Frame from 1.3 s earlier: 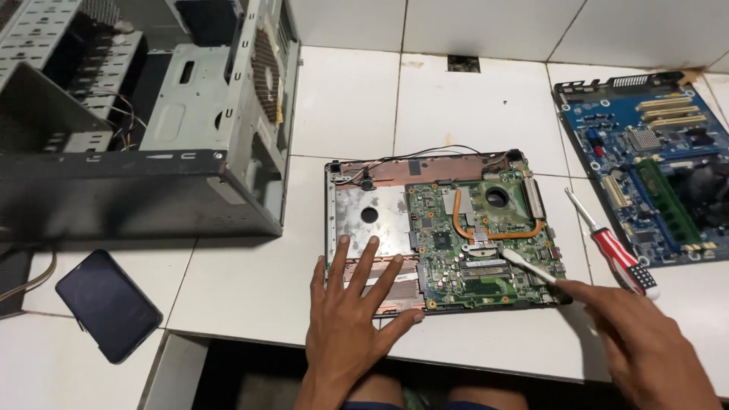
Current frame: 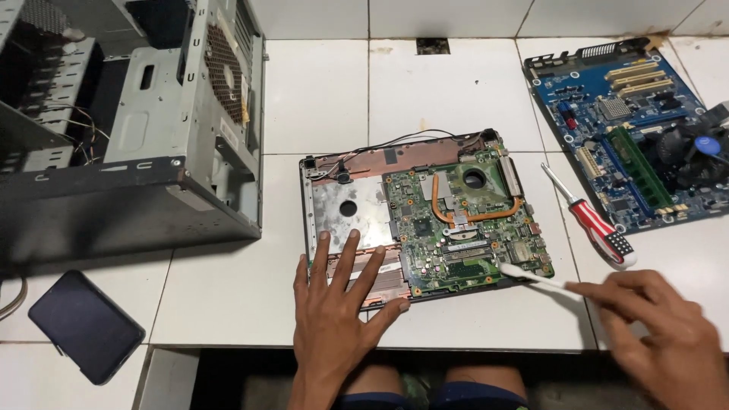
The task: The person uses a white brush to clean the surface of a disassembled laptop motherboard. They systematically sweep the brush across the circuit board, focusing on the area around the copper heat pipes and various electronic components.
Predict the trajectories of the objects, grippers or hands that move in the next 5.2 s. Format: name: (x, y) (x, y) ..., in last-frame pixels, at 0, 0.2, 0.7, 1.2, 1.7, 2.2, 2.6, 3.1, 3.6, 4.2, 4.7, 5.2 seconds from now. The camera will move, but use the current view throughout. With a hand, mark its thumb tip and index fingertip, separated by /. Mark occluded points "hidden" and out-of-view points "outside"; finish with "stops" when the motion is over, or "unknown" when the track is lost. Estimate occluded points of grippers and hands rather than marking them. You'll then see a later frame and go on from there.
white toothbrush: (552, 286) (559, 299) (565, 282) (556, 239) (560, 259) (549, 256) (568, 279) (576, 297) (590, 296) (565, 292) (516, 296) (465, 301)
right hand: (608, 310)/(576, 284) (623, 323)/(591, 296) (610, 308)/(584, 282) (589, 277)/(567, 247) (605, 292)/(579, 259) (571, 303)/(560, 262) (605, 327)/(589, 290) (623, 340)/(597, 308) (637, 318)/(610, 300) (610, 306)/(591, 291) (550, 315)/(533, 296) (502, 332)/(481, 304)

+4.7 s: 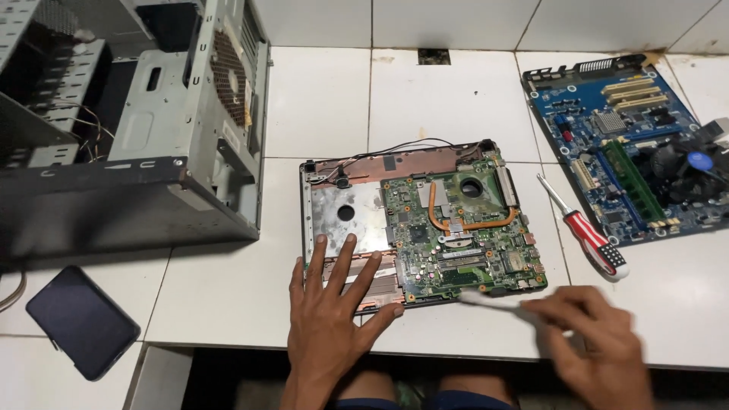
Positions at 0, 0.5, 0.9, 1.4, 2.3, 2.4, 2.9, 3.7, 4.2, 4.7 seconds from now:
white toothbrush: (510, 305) (460, 308) (430, 325) (416, 314) (407, 268) (403, 252) (405, 245) (421, 226) (432, 257) (434, 299)
right hand: (544, 325)/(527, 306) (496, 341)/(475, 312) (453, 357)/(437, 336) (427, 354)/(423, 322) (413, 309)/(409, 276) (407, 296)/(405, 262) (413, 278)/(409, 248) (434, 262)/(426, 233) (450, 299)/(438, 266) (464, 334)/(444, 306)

